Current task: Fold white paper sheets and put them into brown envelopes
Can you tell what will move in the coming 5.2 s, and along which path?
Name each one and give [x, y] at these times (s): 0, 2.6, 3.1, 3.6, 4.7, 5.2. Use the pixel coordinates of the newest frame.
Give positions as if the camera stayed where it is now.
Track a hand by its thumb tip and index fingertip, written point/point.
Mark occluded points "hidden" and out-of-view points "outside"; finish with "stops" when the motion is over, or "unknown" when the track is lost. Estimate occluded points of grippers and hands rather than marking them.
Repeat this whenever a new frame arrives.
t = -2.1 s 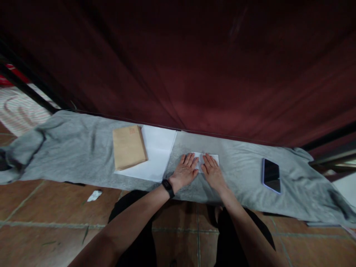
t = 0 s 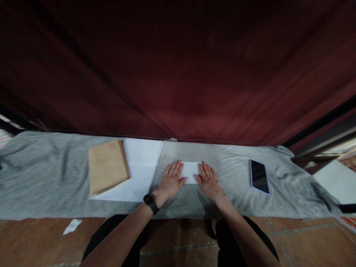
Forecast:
brown paper envelope: [108, 166] [96, 169] [167, 154] [174, 156] [182, 174] [183, 174]
left hand: [186, 178]/[183, 165] [88, 178]/[85, 176] [177, 166]/[172, 164] [184, 171]/[180, 168] [180, 193]/[186, 163] [179, 185]/[187, 161]
right hand: [197, 177]/[199, 165] [191, 178]/[190, 167] [190, 166]/[185, 163] [191, 164]/[189, 163] [196, 172]/[192, 170] [200, 167]/[198, 165]

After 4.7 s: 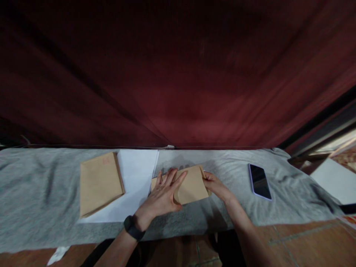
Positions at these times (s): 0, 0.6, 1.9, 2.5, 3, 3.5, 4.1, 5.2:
folded white paper sheet: [189, 186] [189, 186] [189, 186] [189, 186] [189, 186] [195, 182] [200, 177] [204, 176]
brown paper envelope: [181, 186] [182, 186] [188, 200] [186, 202] [174, 185] [163, 179] stops
left hand: [180, 207]/[185, 173] [179, 198]/[186, 172] [183, 215]/[197, 190] [180, 212]/[194, 188] [173, 196]/[180, 173] [161, 191]/[165, 166] [159, 192]/[163, 166] [162, 190]/[163, 164]
right hand: [196, 183]/[192, 180] [200, 177]/[198, 174] unknown

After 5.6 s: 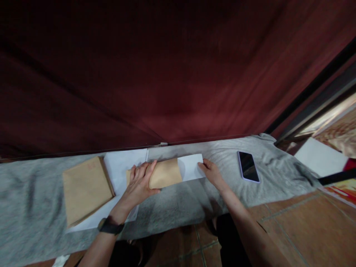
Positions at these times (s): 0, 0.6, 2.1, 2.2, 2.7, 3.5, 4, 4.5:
brown paper envelope: [155, 175] [163, 177] [166, 174] stops
left hand: [158, 187]/[155, 161] [165, 188]/[163, 162] [167, 187]/[164, 161] [167, 187]/[164, 161] [167, 184]/[164, 161] [186, 189]/[189, 173] [190, 191]/[191, 176] [191, 194]/[190, 177]
right hand: [198, 164]/[198, 168] [185, 172]/[184, 179] [188, 170]/[188, 170] [188, 171]/[189, 168] [188, 171]/[187, 170] [188, 174]/[187, 174] [193, 174]/[190, 174] [184, 175]/[179, 171]

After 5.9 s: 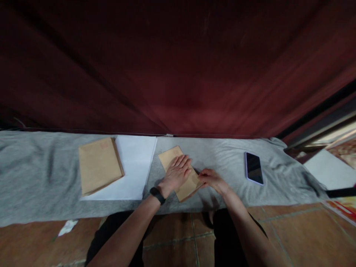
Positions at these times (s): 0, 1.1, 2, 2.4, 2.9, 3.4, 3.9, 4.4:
brown paper envelope: [180, 173] [184, 163] stops
left hand: [190, 170]/[191, 161] [192, 192]/[196, 176] [180, 189]/[191, 181] [185, 200]/[187, 184] [183, 204]/[182, 188] [181, 194]/[184, 184] [192, 161]/[194, 153] [191, 164]/[193, 156]
right hand: [198, 178]/[199, 179] [196, 174]/[191, 171] [198, 180]/[196, 180] [184, 199]/[183, 182] [199, 193]/[197, 177] [189, 202]/[187, 186] stops

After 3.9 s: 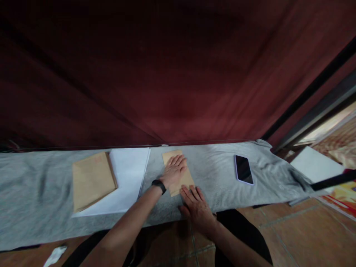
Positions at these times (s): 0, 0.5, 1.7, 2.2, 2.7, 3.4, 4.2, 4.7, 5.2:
brown paper envelope: [178, 172] [178, 172] [178, 172] [177, 170] [177, 170] [187, 162] [177, 174] [178, 178] [177, 179]
left hand: [185, 168]/[186, 160] [184, 171]/[186, 163] [181, 214]/[182, 193] [180, 213]/[180, 194] [177, 203]/[179, 193] [179, 190]/[180, 181] [171, 178]/[171, 168] [179, 165]/[179, 156] [185, 175]/[188, 167]
right hand: [182, 208]/[180, 192] [184, 207]/[180, 192] [185, 206]/[182, 190] [194, 189]/[192, 180] [189, 186]/[191, 188] [200, 174]/[198, 174] [195, 177]/[198, 182] [190, 190]/[194, 197] [190, 191]/[194, 198]

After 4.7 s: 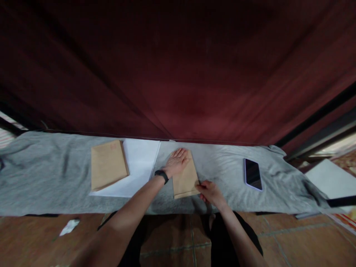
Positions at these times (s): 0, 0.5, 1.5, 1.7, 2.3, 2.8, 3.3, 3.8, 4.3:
left hand: [187, 161]/[188, 152] [192, 171]/[195, 164] [196, 209]/[196, 188] [195, 214]/[200, 195] [195, 220]/[196, 198] [196, 219]/[197, 194] [194, 216]/[198, 194] [194, 217]/[197, 194] [190, 217]/[194, 194]
right hand: [196, 186]/[199, 194] [196, 188]/[200, 194] [197, 188]/[201, 195] [201, 187]/[203, 195] [185, 192]/[178, 188] [175, 177]/[170, 172] [175, 161]/[173, 154] [182, 180]/[177, 171] [194, 197]/[188, 185]

